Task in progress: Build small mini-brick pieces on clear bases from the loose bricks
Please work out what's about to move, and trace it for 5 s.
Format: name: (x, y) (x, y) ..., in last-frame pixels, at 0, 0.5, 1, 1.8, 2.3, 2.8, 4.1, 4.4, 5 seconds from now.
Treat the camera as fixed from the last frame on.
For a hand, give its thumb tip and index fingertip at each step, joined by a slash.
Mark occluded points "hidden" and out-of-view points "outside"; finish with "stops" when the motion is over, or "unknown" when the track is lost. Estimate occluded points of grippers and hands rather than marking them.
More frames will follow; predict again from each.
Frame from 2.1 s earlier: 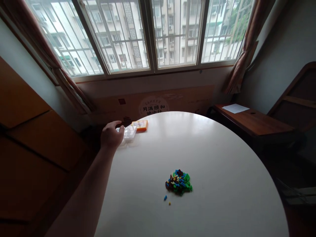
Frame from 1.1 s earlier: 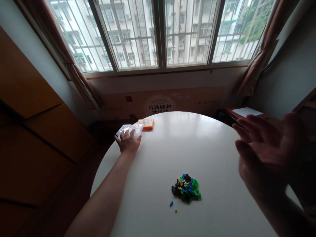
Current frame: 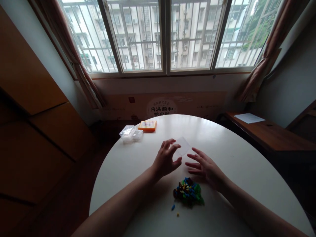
clear hinged plastic box: (182, 147) (187, 145) (188, 157) (186, 156) (187, 156) (181, 157) (181, 153) (182, 156) (186, 155)
left hand: (179, 157)/(181, 148) (183, 162)/(191, 155) (182, 162)/(185, 149) (181, 161)/(183, 152) (181, 158)/(183, 152) (169, 142)/(169, 140) (173, 155)/(175, 148) (175, 153)/(175, 146) (175, 152)/(177, 146)
right hand: (194, 153)/(192, 148) (191, 150)/(191, 141) (188, 149)/(183, 148) (187, 164)/(188, 139) (187, 163)/(189, 138) (184, 169)/(184, 143) (184, 162)/(184, 148) (186, 156)/(185, 147) (187, 155)/(186, 146)

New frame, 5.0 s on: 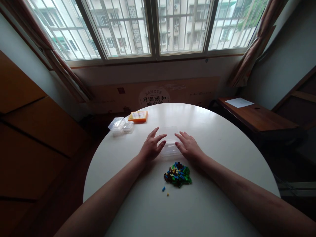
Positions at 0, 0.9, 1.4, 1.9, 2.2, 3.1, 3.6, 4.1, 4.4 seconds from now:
small brown brick: hidden hidden hidden (180, 161) (178, 150) (168, 146) stops
left hand: (164, 141)/(166, 136) (159, 140)/(162, 140) (161, 145)/(164, 143) (163, 147)/(164, 147) (163, 148)/(164, 148) (165, 146)/(167, 146) (168, 147)/(170, 146) stops
right hand: (176, 143)/(175, 135) (182, 157)/(179, 156) (181, 165)/(178, 164) (181, 161)/(181, 162) (180, 150)/(180, 151) (177, 148)/(175, 146) (174, 153)/(169, 144) (174, 152)/(169, 148) (173, 153)/(169, 150)

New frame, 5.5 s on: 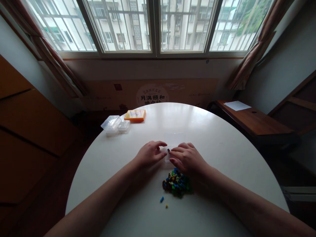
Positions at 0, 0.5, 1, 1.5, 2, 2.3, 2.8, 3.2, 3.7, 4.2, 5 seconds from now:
left hand: (165, 154)/(167, 147) (168, 163)/(169, 145) (168, 163)/(169, 147) (169, 164)/(169, 152) (165, 160)/(166, 144) (163, 156)/(159, 155) (164, 155)/(159, 156) (163, 162)/(158, 164) (168, 185)/(171, 185) (171, 188)/(175, 189) (169, 189)/(170, 189)
right hand: (171, 160)/(170, 157) (168, 162)/(165, 156) (172, 158)/(168, 155) (180, 157)/(177, 155) (182, 182)/(180, 185) (182, 196)/(181, 200) (182, 194)/(184, 199) (185, 201)/(188, 206) (184, 200)/(186, 207) (185, 199)/(183, 206) (187, 167)/(184, 166)

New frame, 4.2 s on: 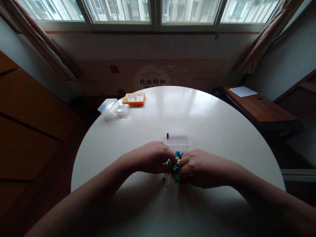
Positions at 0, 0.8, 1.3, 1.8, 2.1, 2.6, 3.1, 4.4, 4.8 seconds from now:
small brown brick: hidden (182, 147) (179, 139) (177, 140) (179, 141) (176, 136) (176, 136) (172, 140) (171, 139)
left hand: (170, 169)/(175, 170) (168, 171)/(169, 170) (165, 158)/(164, 158) (161, 140)/(167, 138) (165, 142)/(172, 144) (165, 141)/(172, 144) (166, 142)/(172, 144) (164, 140)/(166, 142) (164, 140)/(166, 142)
right hand: (184, 180)/(182, 186) (187, 151)/(185, 150) (184, 142)/(179, 142) (180, 140)/(175, 140) (182, 143)/(177, 143) (181, 138)/(175, 137) (182, 139)/(177, 141) (175, 143)/(171, 141) (174, 145)/(171, 141)

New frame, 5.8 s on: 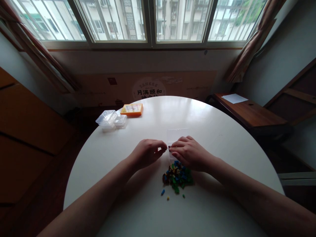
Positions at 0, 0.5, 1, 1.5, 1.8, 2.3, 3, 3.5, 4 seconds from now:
small brown brick: hidden (167, 148) (171, 151) (176, 148) (174, 148) (173, 149) (174, 150) (173, 148) (172, 148)
left hand: (163, 150)/(166, 151) (166, 150)/(168, 150) (171, 151)/(171, 151) (166, 154)/(168, 153) (168, 154)/(170, 151) (168, 157)/(170, 152) stops
right hand: (172, 154)/(169, 154) (176, 150)/(172, 149) (173, 152)/(170, 151) (179, 147)/(177, 149) (177, 148)/(176, 150) (176, 150)/(173, 152) (177, 150)/(175, 151) (178, 148)/(171, 149) (179, 149)/(170, 149)

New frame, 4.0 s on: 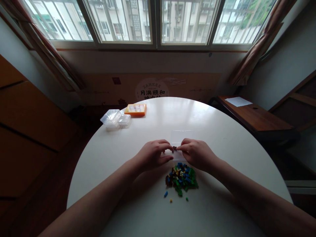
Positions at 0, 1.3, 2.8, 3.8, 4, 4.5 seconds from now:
left hand: (171, 158)/(174, 152) (170, 157)/(172, 148) (177, 163)/(175, 151) (169, 160)/(165, 160) (166, 171)/(163, 171) (166, 177)/(160, 175)
right hand: (182, 151)/(174, 150) (178, 151)/(172, 153) (184, 150)/(176, 150) (188, 157)/(180, 159) (190, 170)/(182, 174) (188, 171)/(181, 174)

